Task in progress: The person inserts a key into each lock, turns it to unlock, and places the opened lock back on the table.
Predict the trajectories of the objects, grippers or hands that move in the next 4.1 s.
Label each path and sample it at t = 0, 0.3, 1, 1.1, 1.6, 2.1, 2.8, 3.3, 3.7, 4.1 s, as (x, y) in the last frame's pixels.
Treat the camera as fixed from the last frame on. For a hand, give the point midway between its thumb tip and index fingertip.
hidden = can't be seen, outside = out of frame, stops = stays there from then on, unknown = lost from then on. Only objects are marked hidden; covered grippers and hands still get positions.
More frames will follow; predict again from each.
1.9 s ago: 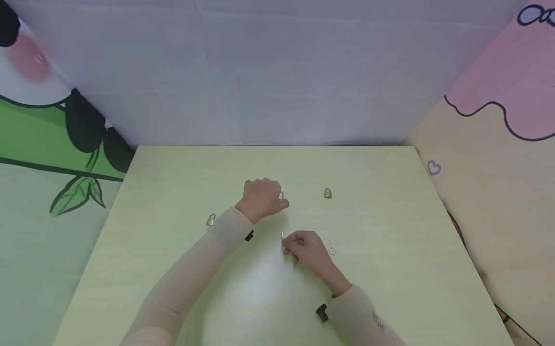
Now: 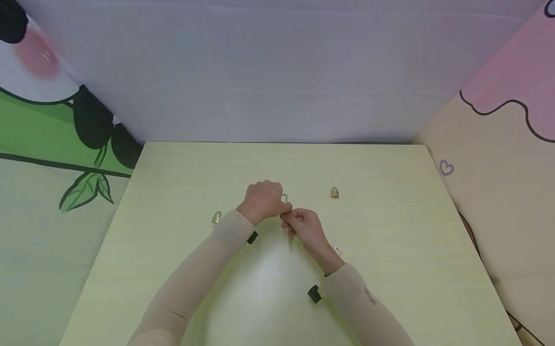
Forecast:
small brass padlock: (284, 200) (284, 199) (284, 199) (285, 199) (287, 201) (288, 206) (290, 209) (290, 209) (290, 217) hidden
left hand: (272, 205) (272, 204) (272, 203) (272, 204) (274, 205) (279, 209) (282, 213) (281, 211) (286, 206) (307, 198)
right hand: (274, 218) (273, 216) (274, 217) (275, 217) (276, 218) (289, 233) (306, 239) (314, 242) (317, 247) (326, 251)

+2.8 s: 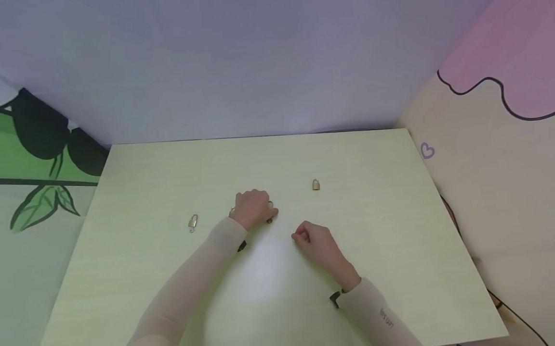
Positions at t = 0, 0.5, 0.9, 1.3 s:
left hand: (262, 211) (260, 210) (266, 204) (287, 194)
right hand: (287, 237) (295, 240) (298, 245) (308, 248)

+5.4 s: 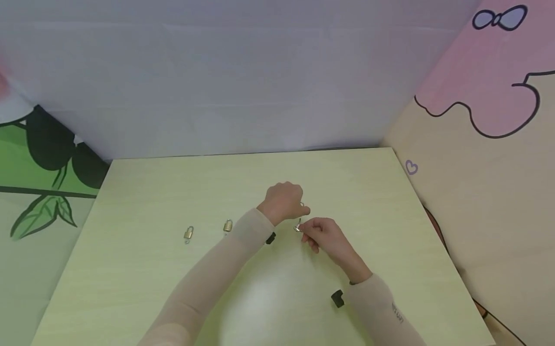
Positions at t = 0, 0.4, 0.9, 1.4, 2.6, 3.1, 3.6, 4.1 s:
right hand: (293, 232) (293, 230) (293, 228) (291, 226) (289, 224) (290, 225) (296, 225) (307, 238)

